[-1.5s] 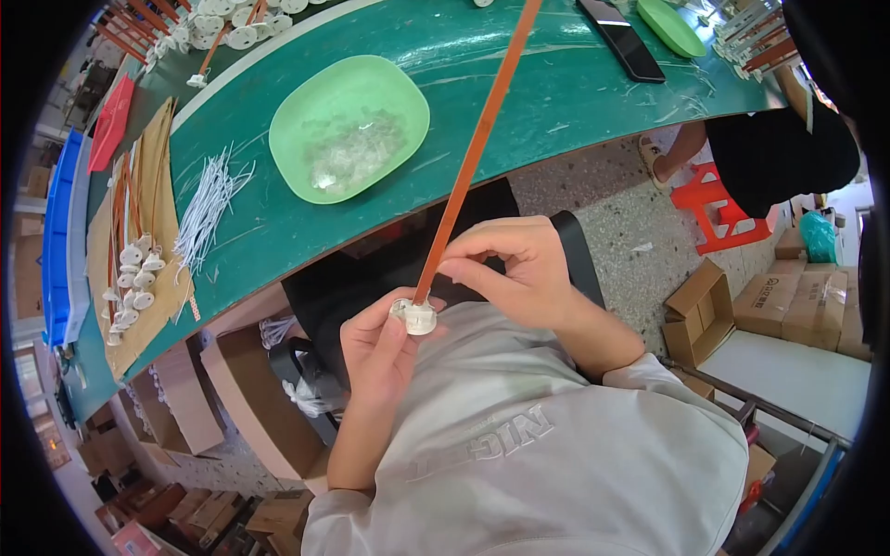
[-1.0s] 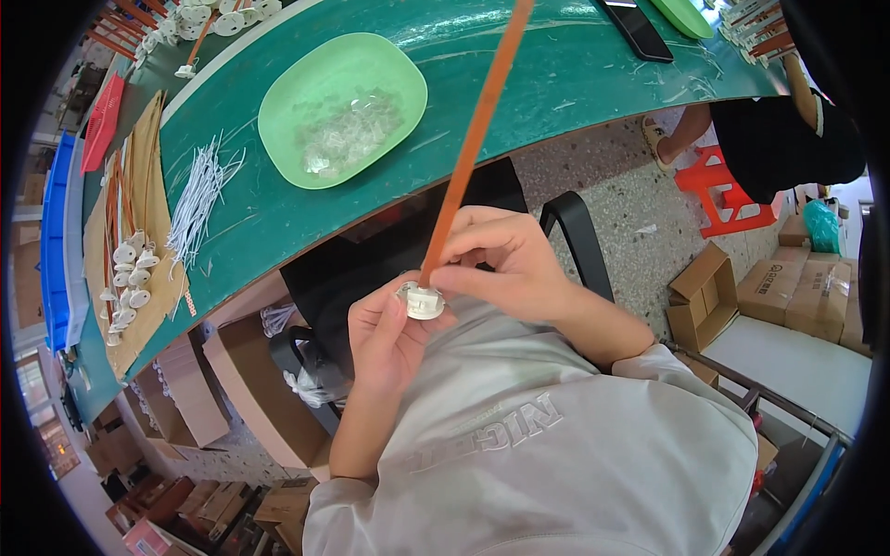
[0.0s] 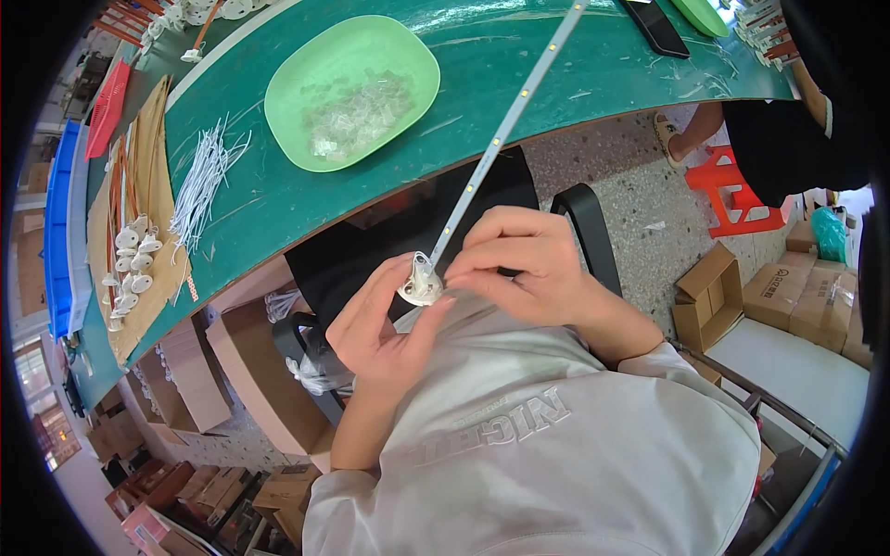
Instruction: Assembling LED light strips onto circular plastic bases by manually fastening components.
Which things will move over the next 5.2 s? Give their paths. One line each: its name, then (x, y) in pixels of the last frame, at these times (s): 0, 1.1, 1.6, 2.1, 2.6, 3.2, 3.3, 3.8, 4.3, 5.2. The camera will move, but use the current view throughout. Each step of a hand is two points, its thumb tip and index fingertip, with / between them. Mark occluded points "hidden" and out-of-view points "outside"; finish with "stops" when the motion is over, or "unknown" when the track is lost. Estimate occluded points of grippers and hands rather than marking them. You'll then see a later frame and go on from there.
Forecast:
LED strip with round white base: (491, 153) (438, 156) (454, 155) (452, 152) (402, 150) (464, 147) (471, 149) (479, 154) (475, 152) (512, 141)
left hand: (444, 296)/(408, 263) (385, 294)/(410, 244) (442, 297)/(424, 243) (433, 293)/(418, 240) (389, 287)/(422, 238) (422, 296)/(444, 248) (428, 296)/(446, 250) (444, 296)/(443, 249) (440, 294)/(443, 251) unknown
right hand: (462, 281)/(453, 271) (610, 166)/(609, 137) (447, 284)/(438, 258) (500, 220)/(494, 217) (696, 131)/(689, 135) (475, 241)/(466, 228) (473, 241)/(467, 230) (487, 226)/(487, 218) (488, 225)/(481, 214) (512, 158)/(501, 146)

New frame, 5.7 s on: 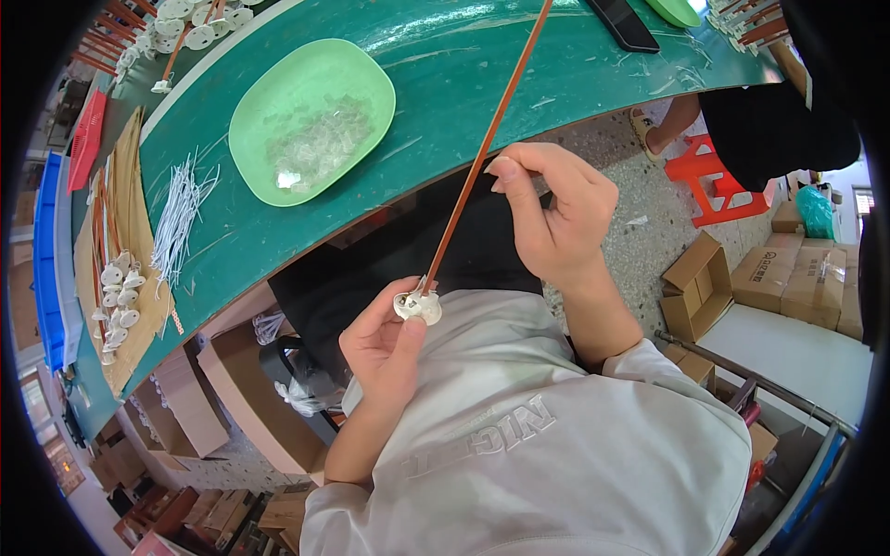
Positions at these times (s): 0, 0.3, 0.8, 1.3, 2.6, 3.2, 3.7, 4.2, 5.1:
LED strip with round white base: (480, 160) (464, 158) (520, 164) (368, 179) (91, 208) (125, 180) (215, 348) (237, 362) (264, 362)
left hand: (415, 317)/(408, 273) (420, 321)/(399, 276) (450, 332)/(397, 283) (402, 345)/(413, 285) (191, 268)/(183, 209) (193, 237)/(195, 192) (303, 410)/(252, 276) (347, 462)/(333, 343) (368, 460)/(364, 357)
right hand: (507, 157)/(503, 157) (561, 127)/(556, 112) (476, 197)/(461, 203) (442, 314)/(454, 296) (278, 128)/(270, 122) (287, 108)/(271, 111) (344, 342)/(338, 334) (406, 374)/(382, 384) (403, 367)/(399, 391)

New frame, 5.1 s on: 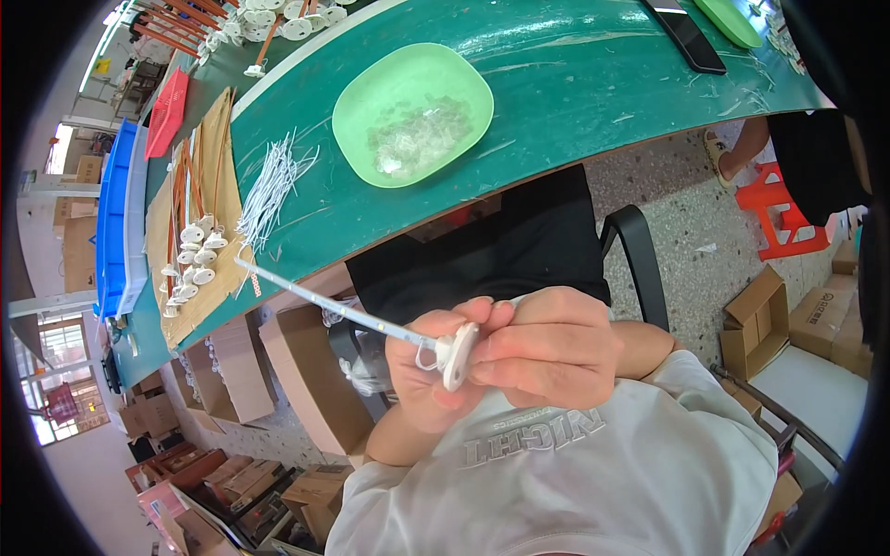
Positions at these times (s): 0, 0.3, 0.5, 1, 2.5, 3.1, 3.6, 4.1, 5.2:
LED strip with round white base: (355, 316) (353, 295) (334, 290) (286, 284) hidden hidden hidden hidden hidden
LED strip with round white base: hidden hidden hidden hidden (310, 4) (318, 139) (363, 176) (366, 170) (592, 196)
left hand: (434, 422)/(451, 322) (418, 406)/(448, 315) (423, 391)/(441, 300) (457, 381)/(471, 317) (211, 276)/(192, 271) (394, 314)/(447, 233) (468, 330)/(459, 272) (451, 330)/(438, 272) (458, 311)/(436, 285)
right hand: (482, 339)/(477, 358) (473, 340)/(470, 353) (476, 335)/(465, 348) (490, 347)/(471, 346) (296, 54)/(294, 55) (435, 316)/(424, 283) (479, 312)/(477, 311) (478, 312)/(467, 311) (479, 287)/(479, 274)

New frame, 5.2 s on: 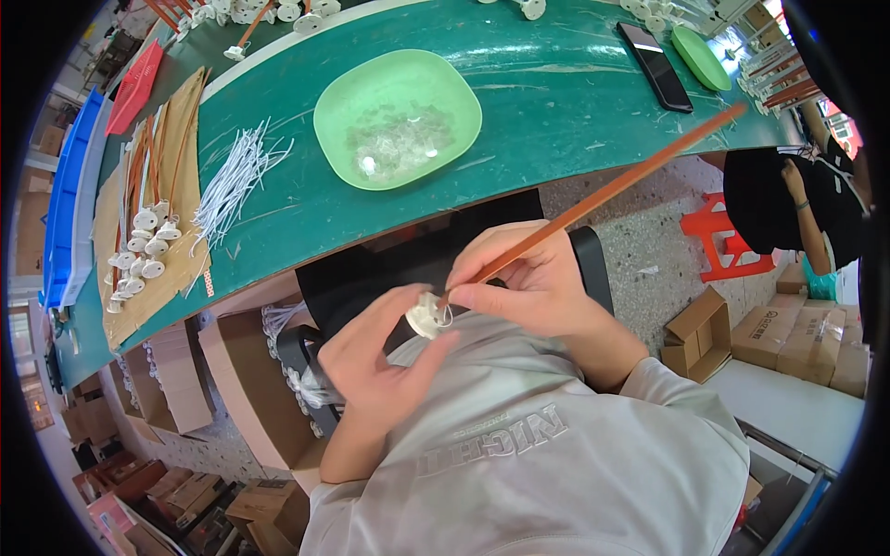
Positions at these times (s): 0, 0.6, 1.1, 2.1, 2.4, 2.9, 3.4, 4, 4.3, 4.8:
LED strip with round white base: (570, 217) (289, 185) (292, 181) (269, 251) (257, 262) (292, 317) (283, 347) (130, 210) (121, 203) hidden
LED strip with round white base: (307, 10) (307, 10) (307, 10) (307, 10) (307, 10) (307, 10) (307, 10) (307, 10) (307, 10) outside
left hand: (428, 322)/(410, 294) (362, 363)/(367, 308) (377, 351)/(380, 301) (275, 399)/(324, 285) (269, 419)/(311, 300) (357, 408)/(338, 303) (363, 385)/(341, 299) (175, 278)/(185, 241) (122, 236)/(118, 242) (123, 245)/(114, 244)
right hand: (457, 297)/(460, 284) (383, 97)/(373, 86) (406, 90)/(393, 91) (417, 335)/(434, 305) (421, 332)/(422, 317) (435, 324)/(442, 320) (414, 354)/(420, 334) (405, 303)/(401, 289) (417, 181)/(412, 173) (328, 25)/(317, 22)

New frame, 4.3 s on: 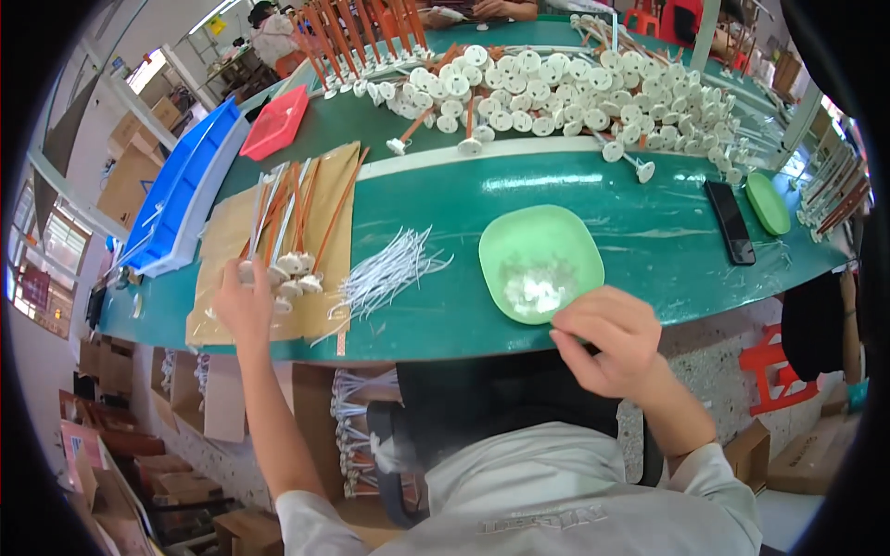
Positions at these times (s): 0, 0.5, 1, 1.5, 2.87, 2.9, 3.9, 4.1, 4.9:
LED strip with round white base: (470, 121) (472, 109) (471, 252) (490, 326) (557, 332) (557, 332) (573, 340) (586, 345) (573, 332)
left hand: (255, 259)/(246, 261) (254, 267)/(242, 260) (411, 366)/(441, 334) (538, 434)/(550, 386) (544, 438)/(537, 380) (544, 438)/(537, 381) (550, 434)/(543, 384) (550, 436)/(547, 390) (554, 438)/(550, 378)
right hand: (563, 324)/(566, 320) (484, 149)/(474, 143) (513, 335)/(517, 308) (561, 415)/(569, 401) (550, 419)/(547, 383) (550, 420)/(548, 384) (557, 419)/(552, 408) (562, 417)/(559, 410) (720, 324)/(717, 319)

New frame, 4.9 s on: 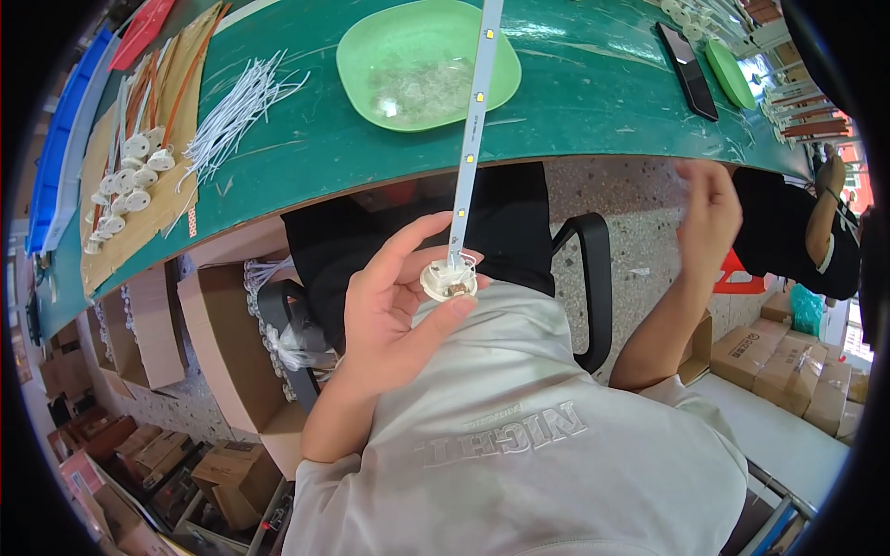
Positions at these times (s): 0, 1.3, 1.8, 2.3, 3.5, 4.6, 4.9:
LED strip with round white base: (473, 139) (549, 168) (599, 203) (548, 179) (574, 182) (546, 168) (550, 169)
left hand: (467, 303)/(448, 214) (483, 324)/(466, 224) (488, 365)/(501, 258) (473, 351)/(472, 229) (487, 300)/(462, 211) (474, 299)/(446, 209) (487, 292)/(447, 202)
right hand: (684, 169)/(678, 163) (491, 298)/(490, 281) (487, 281)/(479, 256) (596, 229)/(596, 202) (510, 301)/(493, 276) (726, 194)/(718, 195) (599, 234)/(592, 202)

